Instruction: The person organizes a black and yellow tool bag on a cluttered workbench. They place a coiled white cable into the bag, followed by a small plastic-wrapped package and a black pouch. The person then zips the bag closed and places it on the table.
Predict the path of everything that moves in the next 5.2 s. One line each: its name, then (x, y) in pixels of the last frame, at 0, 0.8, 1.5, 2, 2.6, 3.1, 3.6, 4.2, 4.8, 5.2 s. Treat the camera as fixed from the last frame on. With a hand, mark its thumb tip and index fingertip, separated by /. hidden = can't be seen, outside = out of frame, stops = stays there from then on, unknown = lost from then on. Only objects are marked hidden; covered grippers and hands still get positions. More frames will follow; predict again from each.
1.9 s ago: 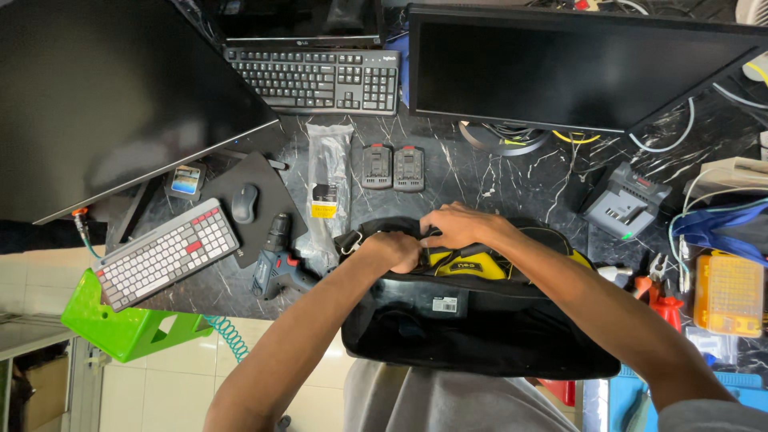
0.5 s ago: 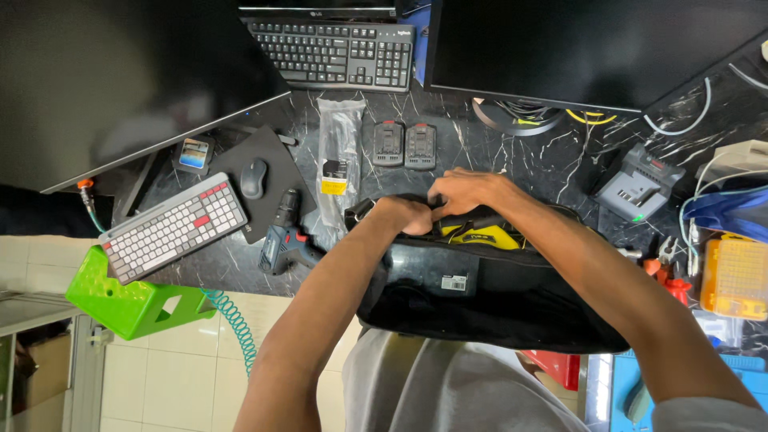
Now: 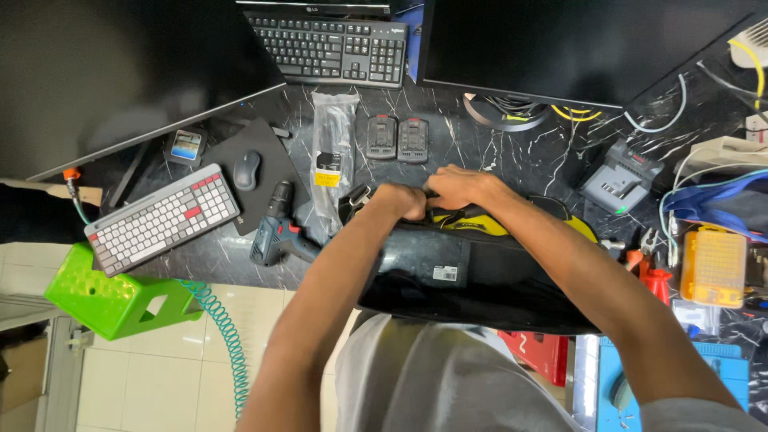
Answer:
black and yellow tool bag: (474, 264) (468, 266) (481, 262) (484, 264) (482, 259) (475, 260) (480, 248) (467, 231) (472, 241) (470, 233)
left hand: (428, 203)/(422, 201) (395, 228)/(389, 234) (393, 230)/(390, 224) (391, 228)/(390, 234) (386, 222)/(386, 221) (405, 215)/(404, 204) (413, 187)/(412, 189) (414, 199)/(414, 196) (423, 243)/(413, 221) (417, 279)/(419, 229)
right hand: (422, 217)/(437, 207) (401, 231)/(396, 226) (393, 222)/(401, 221) (387, 217)/(387, 225) (419, 215)/(398, 221) (426, 190)/(421, 185) (451, 205)/(449, 192) (438, 211)/(440, 204) (448, 217)/(449, 216) (461, 244)/(471, 233)

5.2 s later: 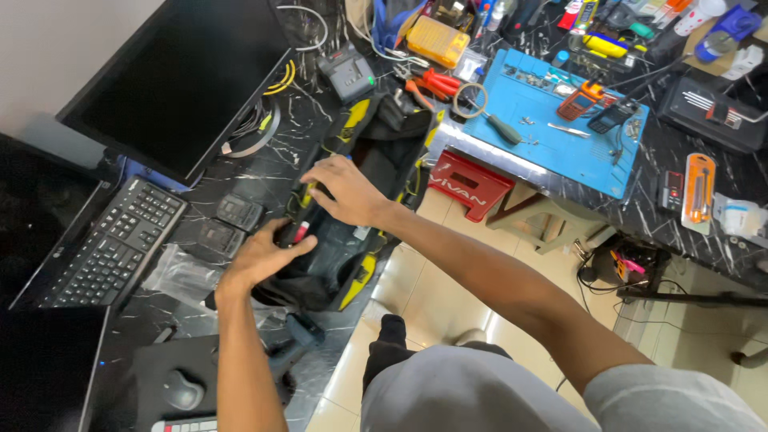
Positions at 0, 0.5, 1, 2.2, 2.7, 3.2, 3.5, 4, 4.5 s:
black and yellow tool bag: (348, 206) (315, 201) stops
small clear plastic package with yellow label: (742, 218) (742, 218) (742, 218) (747, 230) (763, 203) outside outside outside outside
left hand: (319, 245)/(289, 231) (471, 188)/(452, 148) (701, 291)/(694, 259) outside outside outside outside outside outside
right hand: (303, 195)/(296, 183) (559, 220)/(555, 202) (764, 300)/(763, 283) outside outside outside outside outside outside

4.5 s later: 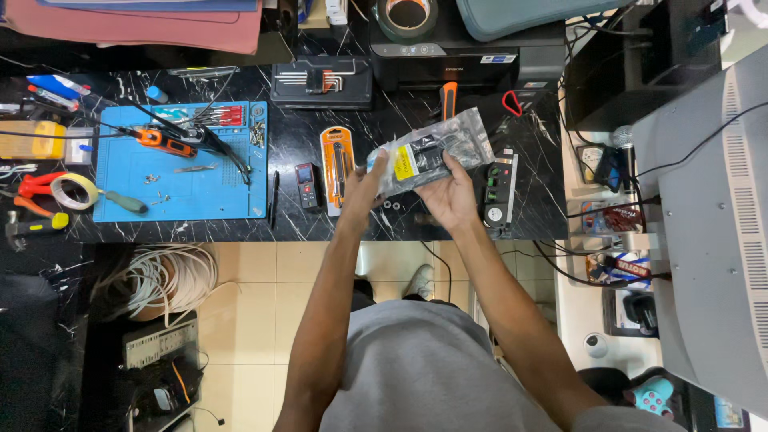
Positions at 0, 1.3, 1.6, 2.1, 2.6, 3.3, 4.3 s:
small clear plastic package with yellow label: (430, 154) (419, 163) (438, 167) (441, 165) (443, 184) (415, 193) (394, 196)
pair of black work gloves with red cuffs: (490, 110) (490, 110) (490, 110) (490, 110) (490, 110) (490, 110) (471, 100)
left hand: (391, 158)/(378, 174) (396, 162)/(388, 175) (418, 176)/(415, 156) (438, 181)/(426, 173) (434, 187)/(414, 175) (404, 175)/(383, 152) (371, 166)/(371, 156)
right hand: (445, 151)/(429, 146) (421, 176)/(410, 161) (441, 174)/(431, 161) (462, 177)/(465, 159) (456, 190)/(458, 177) (416, 202)/(422, 185) (477, 107)/(490, 97)

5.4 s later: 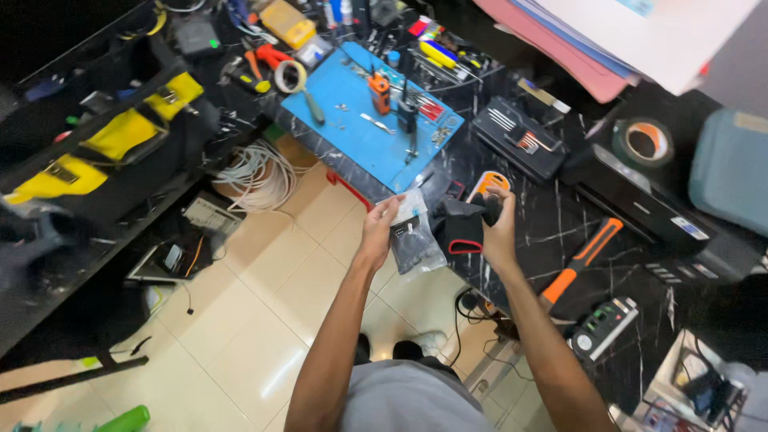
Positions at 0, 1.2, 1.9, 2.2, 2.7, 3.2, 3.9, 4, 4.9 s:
black and yellow tool bag: (102, 132) (102, 132) (193, 161) (203, 158) (175, 143) (153, 137) (120, 125) (112, 122) (26, 98)
small clear plastic package with yellow label: (412, 232) outside outside outside outside outside outside outside outside
pair of black work gloves with red cuffs: (463, 223) (44, 107) outside outside (117, 97) (123, 114) (108, 112) (113, 112) (113, 102)
left hand: (404, 200)/(407, 194) (7, 157)/outside (37, 155)/(65, 149) (42, 129)/(56, 134) (13, 115)/(31, 117) (22, 120)/(38, 121) (25, 121)/(37, 121) (23, 119)/(35, 120) (108, 143)/(114, 127)
right hand: (473, 214)/(493, 191) (88, 104)/(84, 70) outside outside/(1, 60) (149, 128)/(129, 133) (147, 157)/(182, 140) (153, 142)/(123, 125) (160, 137)/(138, 120) (147, 126)/(161, 118)

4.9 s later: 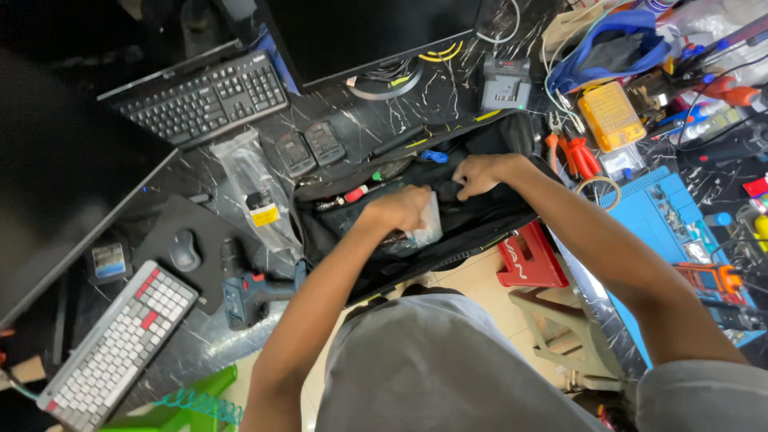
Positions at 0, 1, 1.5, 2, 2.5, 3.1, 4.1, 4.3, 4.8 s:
pair of black work gloves with red cuffs: (449, 186) (451, 186) (449, 185) (463, 184) (485, 177) (522, 140) (514, 139) (516, 135) (527, 129)
left hand: (429, 236)/(429, 207) (422, 235)/(400, 194) (407, 238)/(395, 190) (435, 212)/(432, 185) (453, 221)/(439, 186) (453, 152)/(448, 163) (445, 127)/(404, 102) (461, 133)/(425, 102) (500, 150)/(501, 140)
right hand: (453, 209)/(465, 200) (459, 195)/(478, 192) (466, 194)/(457, 169) (470, 182)/(472, 163) (507, 214)/(471, 161) (578, 116)/(538, 107) (572, 106)/(537, 88) (585, 111)/(556, 91) (575, 81)/(515, 84)

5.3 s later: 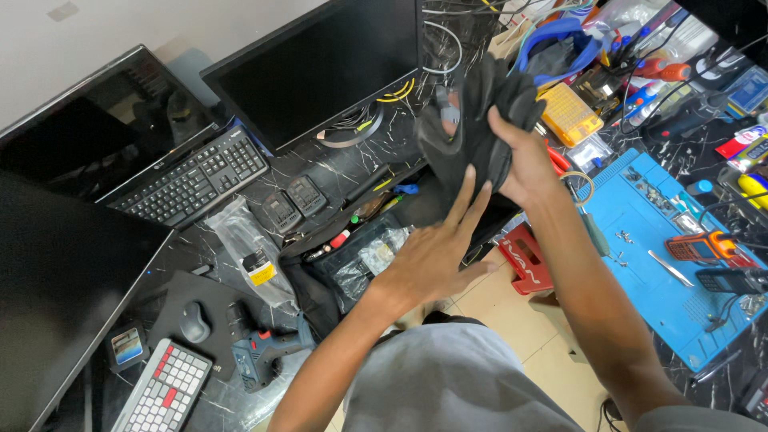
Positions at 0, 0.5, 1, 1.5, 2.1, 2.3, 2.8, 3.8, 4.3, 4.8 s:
pair of black work gloves with red cuffs: (474, 134) (450, 160) (419, 219) (403, 218) (386, 215) (384, 215) (396, 205) (400, 212) (394, 221) (388, 218)
left hand: (494, 275)/(493, 192) (450, 156)/(424, 143) (419, 250)/(407, 208) (390, 242)/(382, 220) (388, 221)/(374, 236) (382, 236)/(373, 242) (400, 211)/(398, 200) (404, 236)/(394, 226) (384, 234)/(375, 235) (400, 269)/(376, 240)
right hand: (476, 108)/(470, 102) (472, 137)/(448, 132) (455, 215)/(437, 205) (428, 244)/(419, 223) (401, 227)/(401, 223) (397, 213)/(395, 215) (392, 217)/(399, 218) (424, 224)/(416, 194) (435, 228)/(390, 218) (398, 263)/(412, 239)

